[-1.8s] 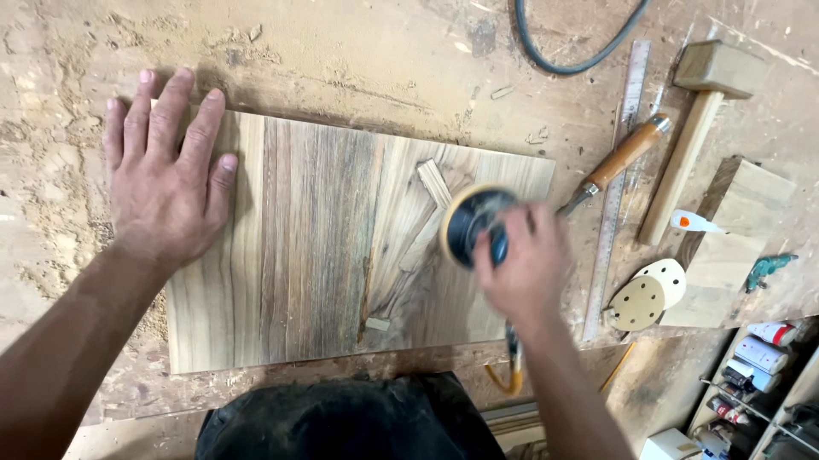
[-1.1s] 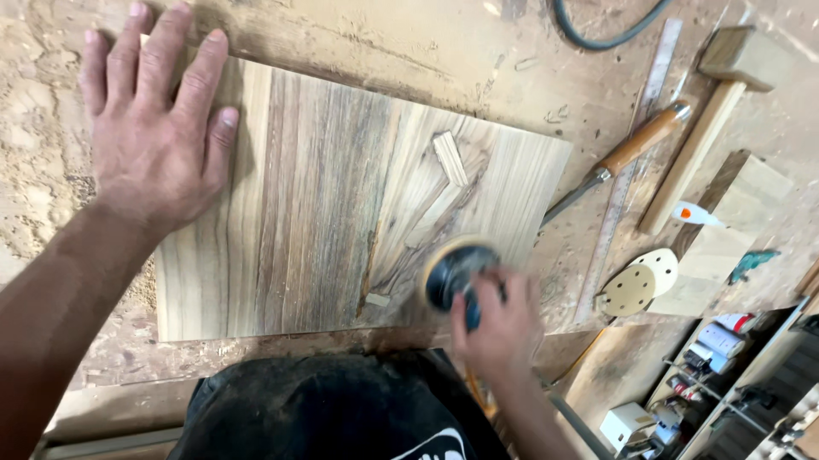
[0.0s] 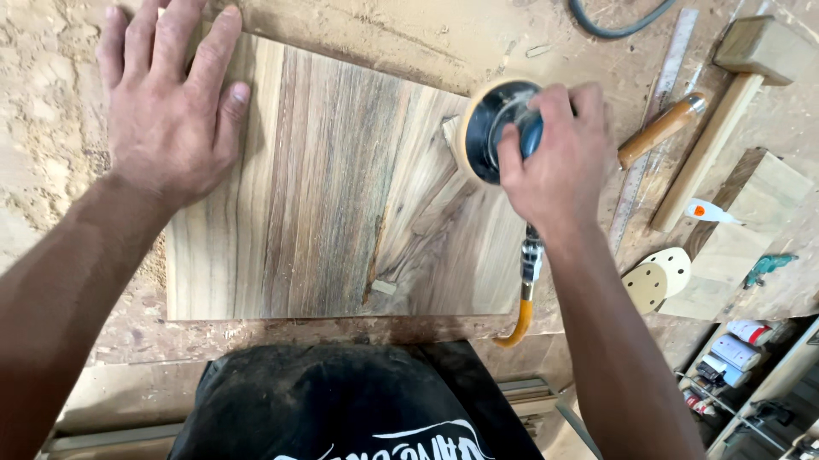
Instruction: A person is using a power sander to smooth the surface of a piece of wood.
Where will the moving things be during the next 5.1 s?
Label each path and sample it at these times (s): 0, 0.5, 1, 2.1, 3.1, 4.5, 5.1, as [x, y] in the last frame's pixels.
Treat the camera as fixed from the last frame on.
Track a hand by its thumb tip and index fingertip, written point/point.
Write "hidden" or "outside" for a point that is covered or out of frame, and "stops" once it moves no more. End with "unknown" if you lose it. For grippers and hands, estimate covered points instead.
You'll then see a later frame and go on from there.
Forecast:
blue and black pneumatic orbital sander: [509, 132] [442, 288] [477, 166] [442, 289] [470, 238] [366, 215] [377, 154]
left hand: [249, 81]/[231, 8] [241, 77]/[228, 12] [250, 86]/[231, 7] [245, 80]/[232, 7] [246, 85]/[228, 8] [197, 50]/[196, 2] [193, 38]/outside
right hand: [506, 131]/[532, 117] [435, 302]/[447, 284] [462, 174]/[484, 150] [426, 308]/[437, 288] [460, 246]/[477, 225] [354, 219]/[376, 196] [373, 153]/[394, 130]

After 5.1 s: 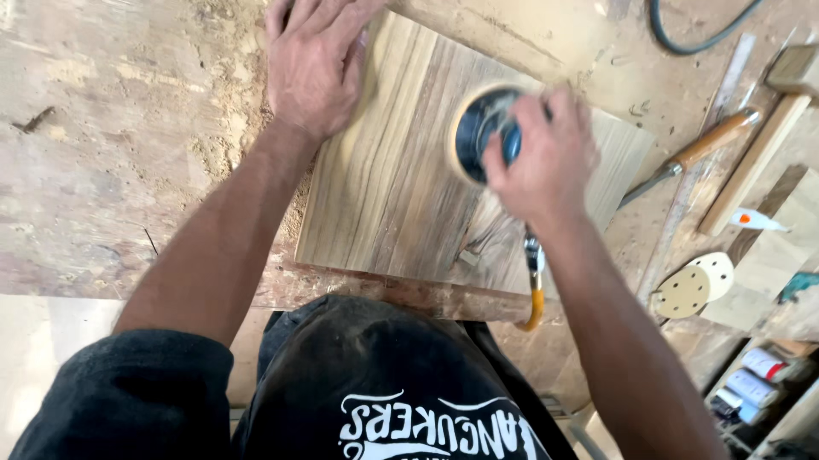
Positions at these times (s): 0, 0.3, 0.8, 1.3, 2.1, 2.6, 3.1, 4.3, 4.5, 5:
blue and black pneumatic orbital sander: [496, 134] [464, 232] [498, 167] [497, 151] [463, 227] [494, 157] [530, 83] [519, 124] [528, 115] [517, 123]
left hand: [366, 27]/outside [352, 40]/[384, 3] [355, 22]/outside [360, 18]/outside [353, 22]/outside [354, 15]/outside [353, 19]/outside [353, 76]/[370, 24] [346, 80]/[359, 42] [346, 81]/[366, 26]
right hand: [494, 133]/[515, 114] [457, 242]/[469, 232] [481, 175]/[508, 145] [483, 150]/[511, 124] [447, 240]/[460, 223] [481, 176]/[499, 135] [523, 84]/[554, 62] [512, 117]/[542, 104] [529, 105]/[553, 95] [515, 117]/[539, 103]

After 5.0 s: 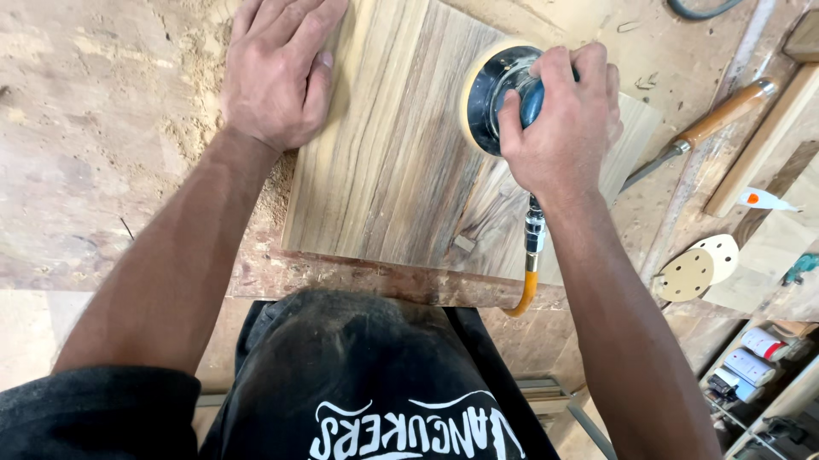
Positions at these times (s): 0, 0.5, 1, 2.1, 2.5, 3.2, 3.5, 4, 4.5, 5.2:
blue and black pneumatic orbital sander: [514, 101] [495, 128] [482, 157] [538, 50] [459, 231] [463, 219] [484, 142] [485, 168] [506, 157] [517, 132]
left hand: [328, 57]/outside [323, 59]/[343, 1] [322, 59]/outside [322, 41]/outside [317, 42]/outside [314, 50]/[336, 2] [323, 44]/[340, 1] [316, 63]/outside [317, 142]/[325, 86] [320, 149]/[338, 99]
right hand: [512, 95]/[538, 78] [490, 126]/[513, 112] [468, 163]/[488, 145] [523, 30]/[569, 2] [439, 248]/[447, 232] [444, 236]/[459, 214] [470, 146]/[496, 116] [472, 166]/[516, 134] [513, 147]/[534, 131] [518, 106]/[551, 91]

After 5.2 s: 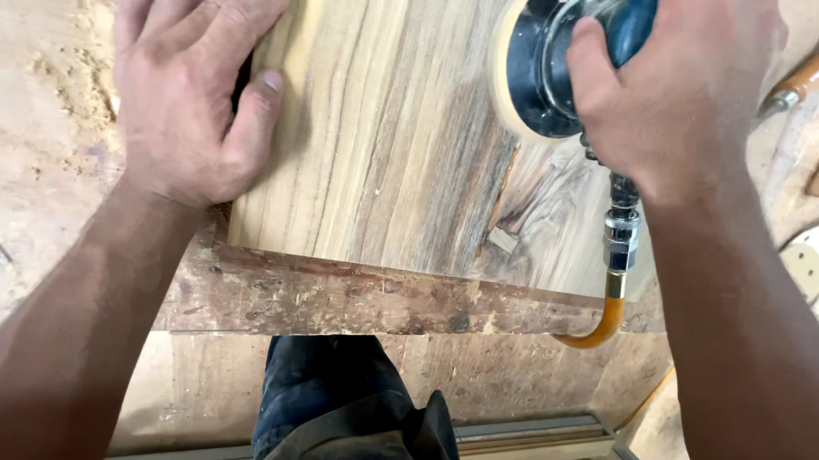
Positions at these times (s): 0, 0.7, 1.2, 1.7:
blue and black pneumatic orbital sander: [582, 54] [562, 55] [583, 34] outside
left hand: [274, 83]/outside [260, 66]/outside [266, 54]/outside [263, 57]/outside
right hand: [584, 9]/outside [572, 71]/[616, 47] [566, 6]/outside outside

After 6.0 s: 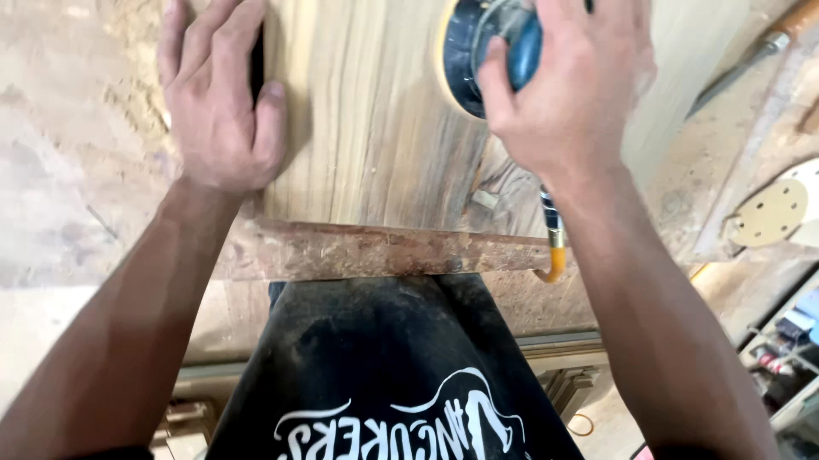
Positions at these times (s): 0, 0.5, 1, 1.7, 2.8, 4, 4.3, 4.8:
blue and black pneumatic orbital sander: [505, 54] [501, 47] [497, 40] [516, 24] hidden [530, 169] [523, 170] [532, 146]
left hand: [277, 77]/[273, 0] [273, 75]/outside [260, 63]/outside [261, 65]/outside [260, 60]/outside [273, 59]/outside stops

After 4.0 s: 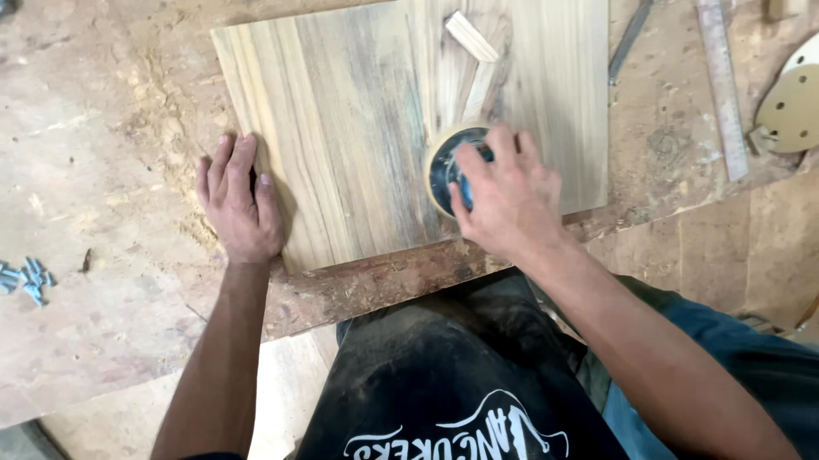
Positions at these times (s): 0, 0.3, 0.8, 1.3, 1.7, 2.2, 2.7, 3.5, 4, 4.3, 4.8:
blue and black pneumatic orbital sander: [466, 172] [462, 175] [454, 156] [457, 128] [456, 148] [429, 139] [424, 110] [418, 134] [414, 88] [415, 185] [399, 35]
right hand: [455, 177]/[466, 158] [452, 179]/[462, 159] [438, 166]/[445, 142] [434, 136]/[449, 99] [432, 151]/[444, 126] [401, 142]/[407, 116] [396, 115]/[416, 68] [389, 136]/[402, 90] [388, 89]/[402, 44] [400, 200]/[413, 177] [395, 45]/[403, 3]

